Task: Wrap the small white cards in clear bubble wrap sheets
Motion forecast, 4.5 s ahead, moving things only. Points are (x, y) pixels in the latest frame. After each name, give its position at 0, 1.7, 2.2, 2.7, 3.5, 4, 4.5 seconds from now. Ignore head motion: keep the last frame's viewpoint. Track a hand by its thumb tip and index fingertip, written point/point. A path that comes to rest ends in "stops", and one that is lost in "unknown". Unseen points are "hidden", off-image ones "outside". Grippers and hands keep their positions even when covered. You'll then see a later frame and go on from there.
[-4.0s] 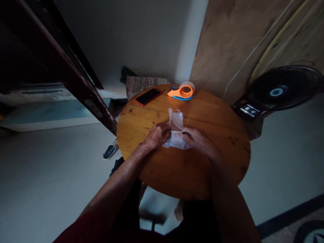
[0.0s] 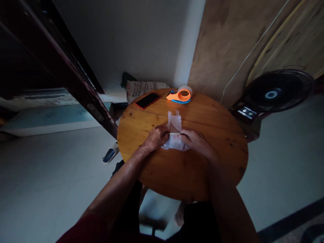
small white card box with red logo: (175, 138) (176, 138) (176, 139) (176, 139) (179, 135) (208, 128) (209, 126)
left hand: (167, 135)/(171, 134) (164, 132)/(166, 125) (170, 133)/(170, 134) (170, 138)/(169, 138) (169, 146)/(173, 135) (171, 148)/(173, 136) (171, 143)/(172, 138)
right hand: (180, 136)/(181, 140) (182, 147)/(176, 136) (182, 148)/(176, 135) (186, 147)/(183, 142) (181, 140)/(182, 133) (206, 125)/(210, 115) (186, 138)/(184, 139)

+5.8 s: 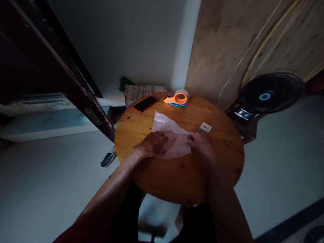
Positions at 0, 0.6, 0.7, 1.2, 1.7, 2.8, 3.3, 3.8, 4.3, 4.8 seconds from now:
right hand: (189, 140)/(189, 140) (181, 140)/(178, 135) (181, 138)/(180, 131) (183, 131)/(184, 130) (182, 130)/(184, 129) (178, 131)/(181, 123) (177, 131)/(180, 123) (180, 146)/(184, 137) (181, 145)/(186, 136) (183, 145)/(187, 137)

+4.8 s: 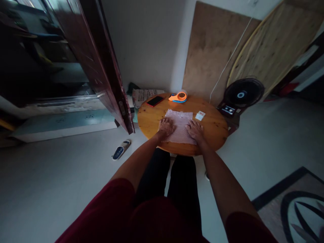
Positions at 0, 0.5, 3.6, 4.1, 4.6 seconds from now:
small white card box with red logo: (200, 115) (200, 115) (200, 115) (177, 121) (181, 125)
left hand: (176, 126)/(173, 123) (177, 126)/(174, 120) (179, 124)/(181, 121) (176, 126)/(180, 123) (174, 117)/(177, 117)

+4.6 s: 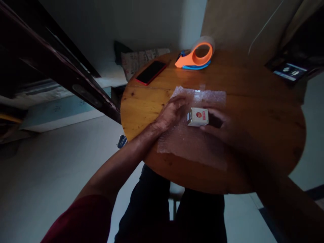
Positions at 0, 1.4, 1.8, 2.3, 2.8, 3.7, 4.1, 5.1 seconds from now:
clear bubble wrap sheet: (195, 127) (195, 127) (195, 127) (198, 131) (205, 116) (195, 112) stops
left hand: (184, 107)/(190, 104) (183, 111)/(190, 111) (179, 107)/(185, 104) (181, 157)/(192, 140) (193, 126)/(192, 124) (198, 115)/(190, 117) (195, 115)/(189, 117) (180, 119)/(172, 119)
right hand: (199, 127)/(198, 111) (198, 132)/(196, 113) (202, 128)/(199, 112) (202, 128)/(200, 113) (226, 113)/(210, 107) (214, 113)/(211, 110) (200, 128)/(195, 120) (199, 127)/(193, 119)

